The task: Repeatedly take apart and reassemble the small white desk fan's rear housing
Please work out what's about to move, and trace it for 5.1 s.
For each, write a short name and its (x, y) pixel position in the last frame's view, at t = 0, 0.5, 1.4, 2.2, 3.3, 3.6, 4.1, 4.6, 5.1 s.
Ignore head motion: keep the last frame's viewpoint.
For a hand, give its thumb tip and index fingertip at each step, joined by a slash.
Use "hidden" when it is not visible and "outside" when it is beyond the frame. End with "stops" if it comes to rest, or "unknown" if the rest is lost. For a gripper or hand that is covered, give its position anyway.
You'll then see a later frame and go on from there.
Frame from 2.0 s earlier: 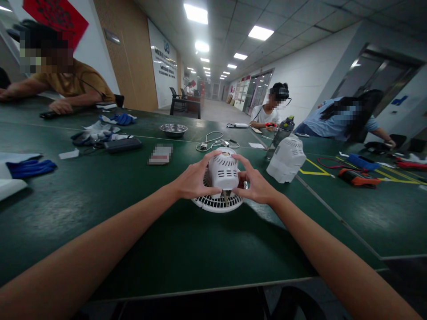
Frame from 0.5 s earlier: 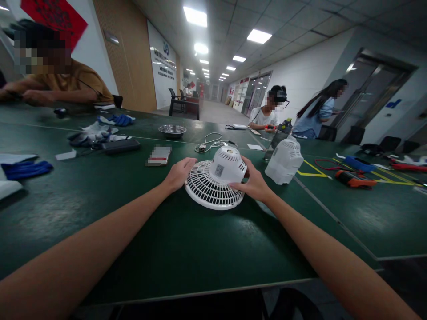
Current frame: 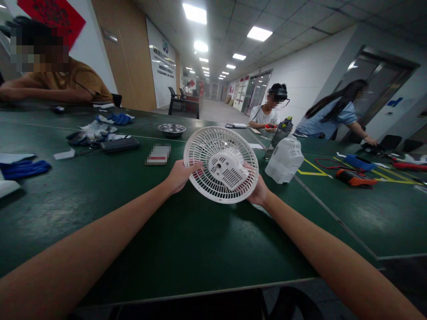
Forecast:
white vented dome motor cover: (235, 165) (250, 161) (257, 168) (257, 168) hidden hidden (252, 155) (246, 162) hidden
tall white plastic fan housing: (284, 160) (284, 160) (284, 158) (265, 149) (281, 153) (284, 152) (280, 159) stops
right hand: (243, 162)/(227, 167) (246, 165)/(255, 153) (274, 165)/(294, 159) (256, 159)/(274, 149) (284, 153)/(301, 145) (288, 151)/(304, 145) (247, 165)/(256, 157) (244, 164)/(244, 163) (240, 163)/(230, 166)

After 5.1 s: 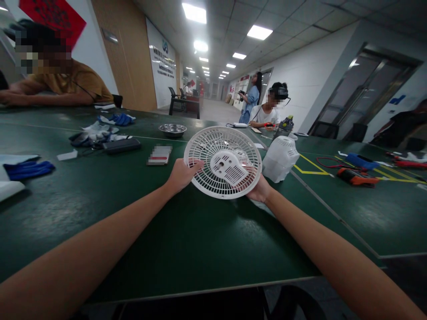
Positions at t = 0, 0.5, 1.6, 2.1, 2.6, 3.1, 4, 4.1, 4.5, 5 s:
white round fan grille with motor: (223, 163) (219, 174) (214, 191) stops
left hand: (205, 163)/(204, 164) (191, 152)/(202, 164) (199, 167)/(203, 169) stops
right hand: (242, 163)/(231, 166) (241, 171)/(247, 155) (247, 163)/(252, 158) (259, 158)/(248, 163) stops

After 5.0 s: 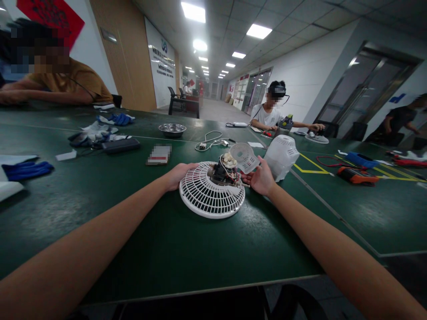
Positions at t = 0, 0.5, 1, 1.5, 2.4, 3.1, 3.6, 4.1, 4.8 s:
white round fan grille with motor: (213, 189) (213, 190) (212, 189) (212, 196) (212, 196) (212, 196) (216, 193) stops
white vented dome motor cover: (244, 157) (244, 158) (244, 157) (238, 148) (225, 170) stops
left hand: (199, 166)/(203, 168) (199, 167)/(203, 168) (199, 166)/(202, 169) (201, 165)/(201, 159) (218, 185)/(215, 169) (217, 185)/(216, 169) (213, 176)/(216, 157) (221, 191)/(215, 147) (216, 193)/(214, 149)
right hand: (258, 157)/(249, 162) (258, 157)/(249, 162) (258, 155)/(251, 161) (250, 162)/(255, 154) (231, 186)/(232, 154) (231, 186)/(231, 155) (230, 187)/(233, 154) (232, 189)/(231, 153) (231, 191)/(231, 154)

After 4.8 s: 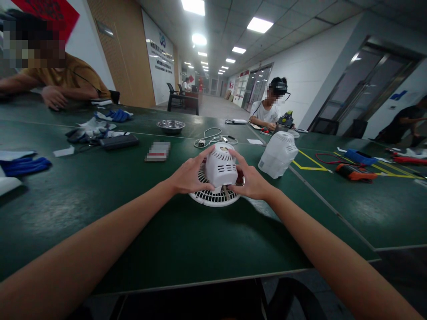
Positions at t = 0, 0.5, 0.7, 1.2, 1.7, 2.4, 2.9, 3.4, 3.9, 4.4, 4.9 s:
white round fan grille with motor: (215, 190) (216, 185) (215, 185) (215, 186) (212, 190) (212, 190) (212, 190) (212, 190) (212, 190) (213, 185) (230, 154)
white vented dome motor cover: (222, 165) (226, 162) (225, 162) (225, 161) (225, 165) (224, 165) (224, 166) (224, 165) (224, 165) (224, 161) (240, 161)
left hand: (215, 188)/(213, 145) (210, 173)/(211, 157) (211, 173)/(210, 160) (213, 170)/(209, 162) (217, 169)/(207, 166) (213, 166)/(206, 167) (215, 169)/(206, 167) (215, 168)/(203, 170) (214, 164)/(204, 169) (194, 149)/(201, 159) (197, 152)/(202, 154)
right hand: (230, 187)/(229, 149) (244, 172)/(237, 148) (244, 170)/(236, 151) (232, 177)/(235, 152) (232, 180)/(233, 154) (231, 181)/(232, 154) (231, 181)/(232, 154) (231, 180)/(232, 154) (231, 180)/(233, 154) (228, 180)/(235, 153) (248, 157)/(239, 158)

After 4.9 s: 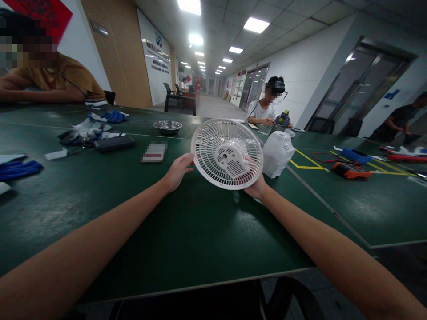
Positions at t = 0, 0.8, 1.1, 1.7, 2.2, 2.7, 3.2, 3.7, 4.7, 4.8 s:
white round fan grille with motor: (227, 155) (218, 164) (214, 164) stops
white vented dome motor cover: (237, 162) (244, 161) (253, 161) (254, 165) (254, 165) hidden hidden hidden (247, 158) (247, 158)
tall white plastic fan housing: (277, 154) (277, 154) (277, 154) (275, 148) (281, 136) (265, 144) (274, 148) (274, 148) (275, 153) (275, 153)
left hand: (193, 153)/(199, 155) (203, 166)/(200, 165) (201, 166)/(196, 164) stops
right hand: (245, 158)/(236, 159) (240, 163)/(250, 148) (248, 166)/(254, 152) (265, 163)/(280, 156) (267, 150)/(283, 147) (258, 156)/(272, 149) (272, 154)/(286, 147) (277, 148)/(289, 141) (242, 164)/(254, 155) (242, 167)/(254, 158)

